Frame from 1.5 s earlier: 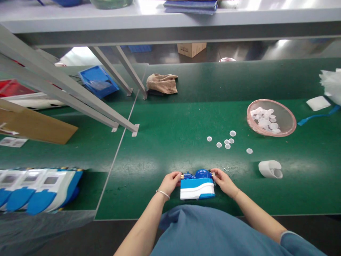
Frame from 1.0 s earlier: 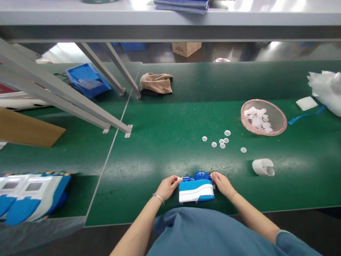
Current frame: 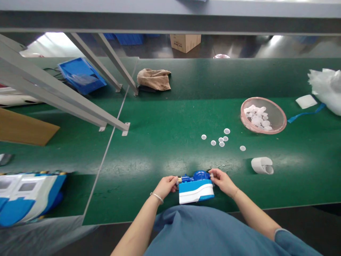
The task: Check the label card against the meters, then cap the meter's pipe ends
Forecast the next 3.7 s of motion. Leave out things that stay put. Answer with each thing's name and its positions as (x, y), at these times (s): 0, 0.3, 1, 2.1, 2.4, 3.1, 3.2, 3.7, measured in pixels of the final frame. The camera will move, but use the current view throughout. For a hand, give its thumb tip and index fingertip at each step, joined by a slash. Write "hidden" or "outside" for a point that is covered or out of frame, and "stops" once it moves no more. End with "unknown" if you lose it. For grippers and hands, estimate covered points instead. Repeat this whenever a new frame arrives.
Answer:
left hand: (179, 177)/(180, 182) (179, 175)/(178, 183) (180, 181)/(180, 177) (180, 184)/(179, 176) (180, 185)/(179, 175) (176, 178)/(177, 172) (176, 177)/(177, 173) (176, 175)/(177, 173)

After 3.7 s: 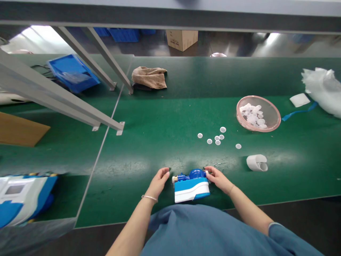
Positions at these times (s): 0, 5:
blue and white water meter: (192, 186) (267, 168)
right hand: (207, 173)/(204, 170) (193, 152)/(194, 143)

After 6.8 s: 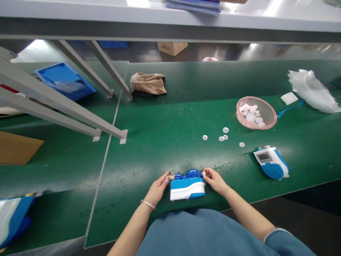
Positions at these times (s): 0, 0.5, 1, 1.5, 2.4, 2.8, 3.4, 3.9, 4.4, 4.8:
blue and white water meter: (187, 186) (189, 186) (189, 186) (189, 186) (192, 188) (203, 193) stops
small white plastic cap: (169, 177) (171, 178) (172, 178) (171, 179) (173, 179) (186, 180) stops
small white plastic cap: (204, 174) (204, 175) (204, 174) (204, 174) (206, 176) (220, 181) stops
left hand: (169, 178)/(170, 173) (172, 177)/(173, 177) (173, 179)/(173, 176) (175, 180)/(173, 176) (175, 180)/(177, 176) (187, 179)/(189, 181) (187, 180)/(188, 181) (188, 183)/(187, 180) (188, 181)/(188, 182) (187, 179)/(187, 185)
right hand: (204, 177)/(203, 173) (204, 178)/(203, 173) (204, 176)/(203, 176) (205, 171)/(205, 180) (206, 176)/(204, 174) (220, 183)/(218, 179) stops

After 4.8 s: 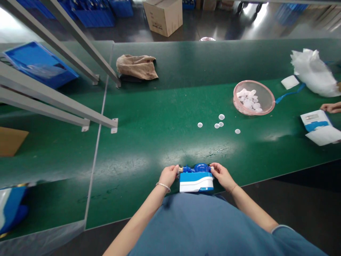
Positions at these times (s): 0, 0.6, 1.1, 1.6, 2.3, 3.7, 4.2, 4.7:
small white plastic cap: (178, 170) (179, 170) (178, 170) (178, 170) (179, 170) hidden hidden (176, 177)
right hand: (212, 170)/(210, 166) (213, 164)/(212, 174) (212, 170)/(210, 166) stops

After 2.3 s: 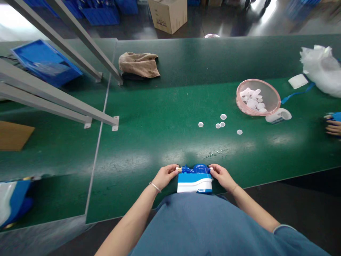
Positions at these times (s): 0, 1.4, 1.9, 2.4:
small white plastic cap: (177, 169) hidden hidden (174, 177)

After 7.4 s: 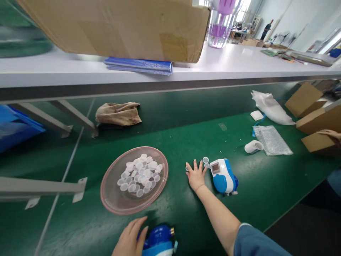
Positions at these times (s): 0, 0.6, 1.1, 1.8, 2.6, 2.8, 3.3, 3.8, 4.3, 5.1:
blue and white water meter: (159, 242) outside outside outside outside outside outside outside outside outside
small white plastic cap: hidden hidden (157, 218) (132, 255) outside outside outside outside outside outside
small white plastic cap: hidden (191, 191) (192, 229) (177, 244) (199, 237) (200, 239) (204, 248) (203, 248) (202, 244) (202, 243)
left hand: (153, 225)/(154, 214) (186, 199)/(187, 189) (159, 225)/(160, 214) outside/(137, 246) outside outside outside outside outside (156, 254)/outside
right hand: (183, 174)/(184, 167) (193, 193)/(190, 188) (193, 233)/(187, 223) (183, 245)/(184, 234) (197, 238)/(196, 233) (199, 242)/(198, 235) (203, 251)/(202, 244) (202, 251)/(201, 243) (202, 246)/(200, 239) (201, 248)/(200, 238)

